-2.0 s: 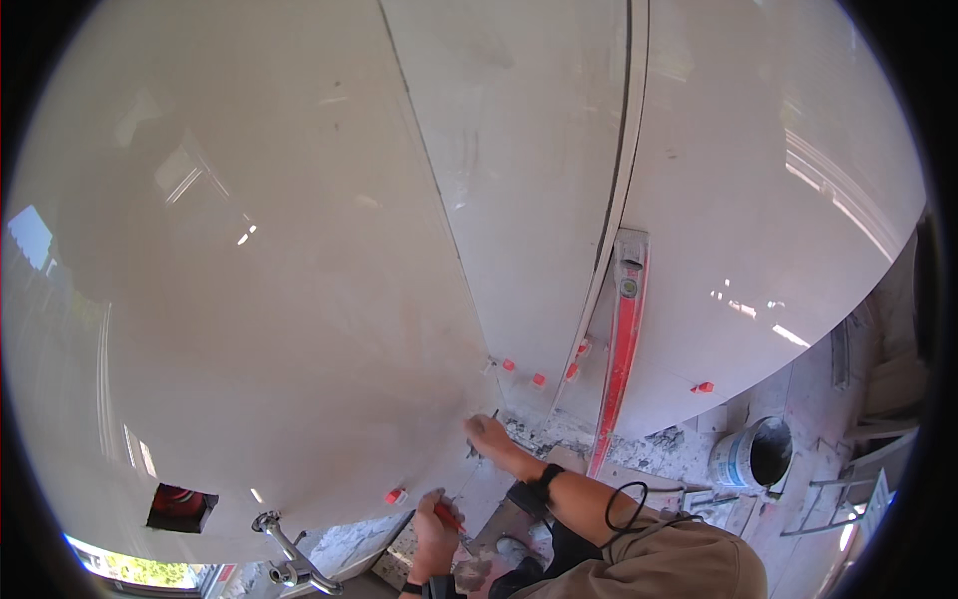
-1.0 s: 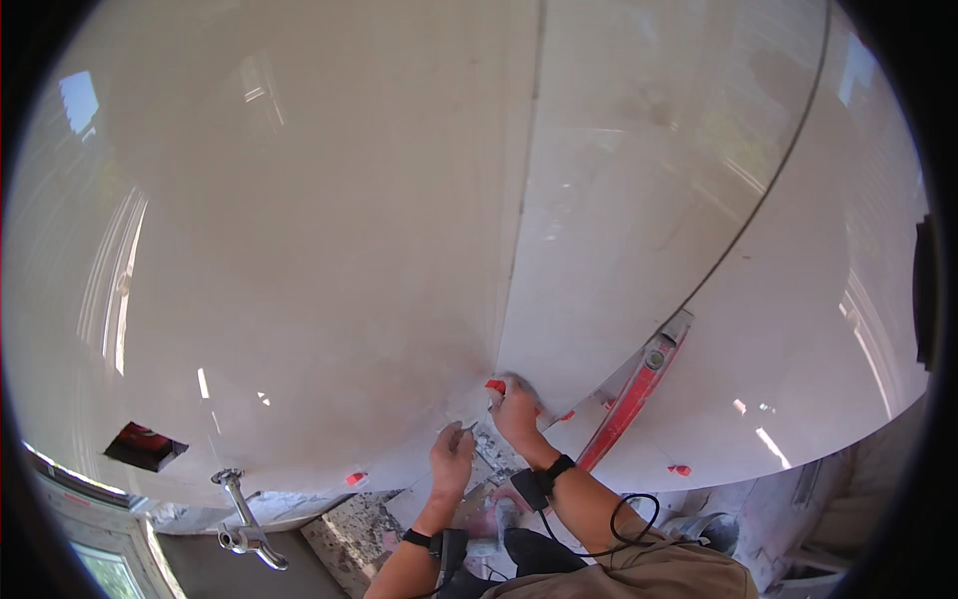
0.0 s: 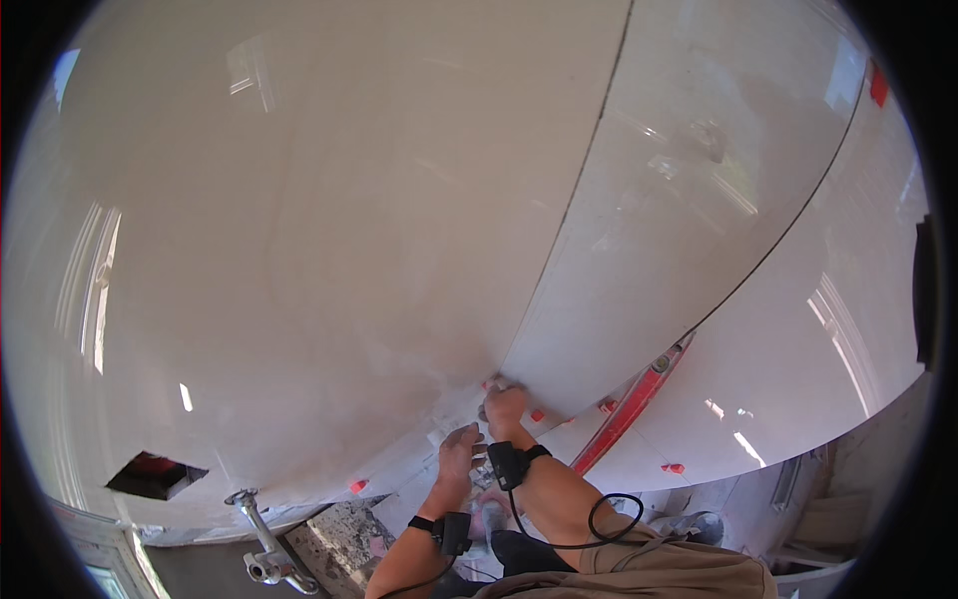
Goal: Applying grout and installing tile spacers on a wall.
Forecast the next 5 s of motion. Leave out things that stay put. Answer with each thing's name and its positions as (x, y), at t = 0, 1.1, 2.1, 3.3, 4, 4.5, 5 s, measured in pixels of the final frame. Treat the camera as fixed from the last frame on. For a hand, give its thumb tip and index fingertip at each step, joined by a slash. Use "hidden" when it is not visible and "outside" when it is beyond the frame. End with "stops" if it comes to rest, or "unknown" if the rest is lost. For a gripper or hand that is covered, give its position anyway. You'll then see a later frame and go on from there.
left hand: (479, 422)/(484, 424) (490, 377)/(493, 380) (372, 544)/(381, 541) outside outside outside outside
right hand: (494, 378)/(491, 384) (496, 386)/(506, 389) (498, 432)/(492, 442) (610, 552)/(616, 549) outside outside (675, 593)/(677, 590)

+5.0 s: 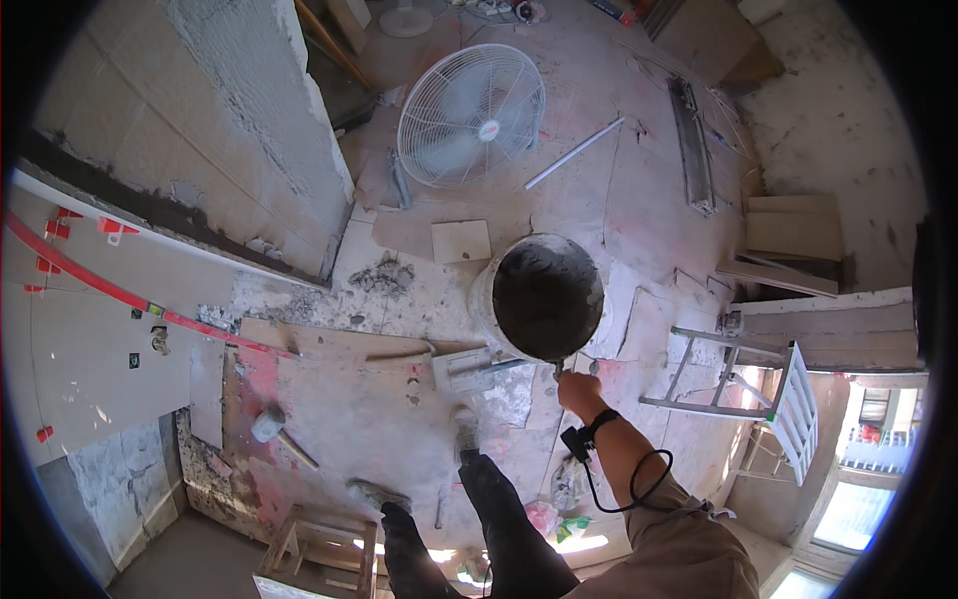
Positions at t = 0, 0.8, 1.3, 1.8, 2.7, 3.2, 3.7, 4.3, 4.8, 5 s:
mortar-covered trowel: (560, 370) (548, 402) (213, 541) (91, 526) hidden hidden hidden hidden hidden (100, 523)
right hand: (565, 387)/(570, 379) (560, 398)/(551, 426) (256, 553)/(271, 546) (88, 527)/(96, 526) unknown

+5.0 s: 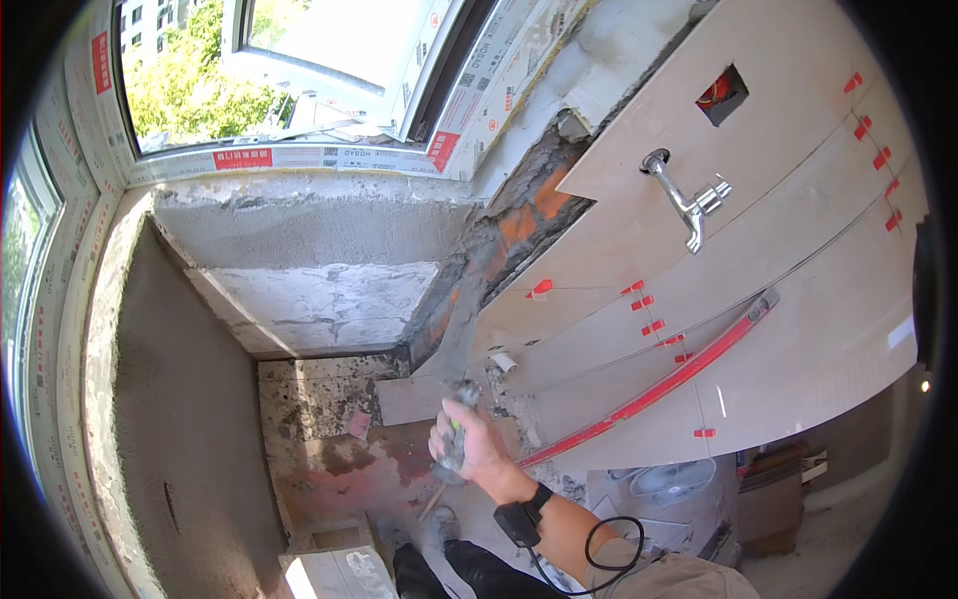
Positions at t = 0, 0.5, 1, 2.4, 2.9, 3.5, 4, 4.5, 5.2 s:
mortar-covered trowel: (457, 377) (511, 487) (629, 565) (624, 589) stops
left hand: outside outside outside outside/(392, 596) outside (386, 591)/(382, 583) outside/(387, 595) stops
right hand: (450, 401)/(454, 413) (522, 520)/(524, 526) (629, 578)/(626, 581) outside (630, 589)/(625, 590) outside outside stops

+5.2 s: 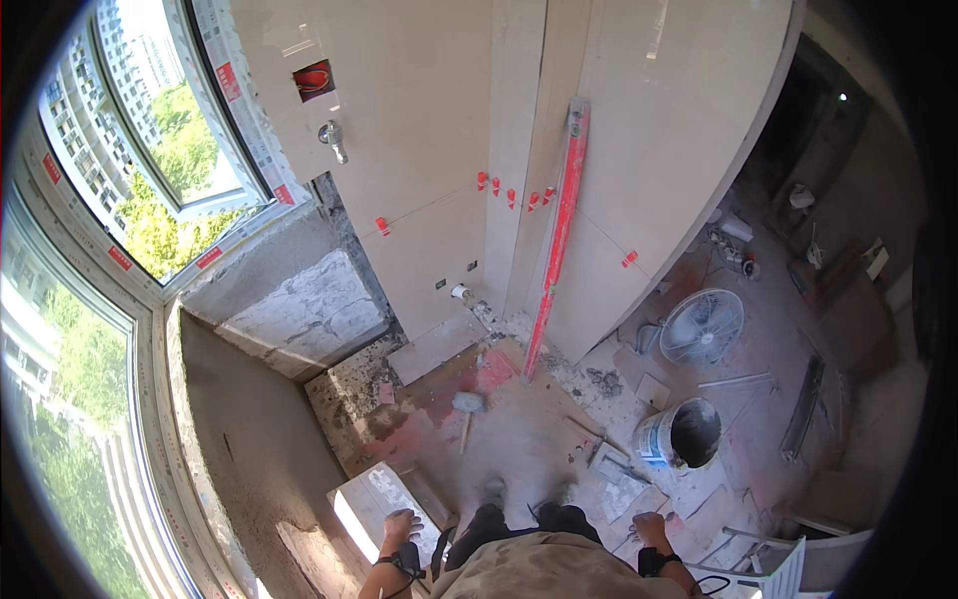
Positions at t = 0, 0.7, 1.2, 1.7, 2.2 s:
left hand: (411, 508)/(412, 506) (459, 489)/(459, 490) (501, 473)/(501, 476) (565, 446)/(564, 444) (639, 453)/(630, 461)
right hand: (634, 514)/(632, 520) (649, 533)/(643, 538) (653, 556)/(646, 559) outside (661, 589)/(656, 591)

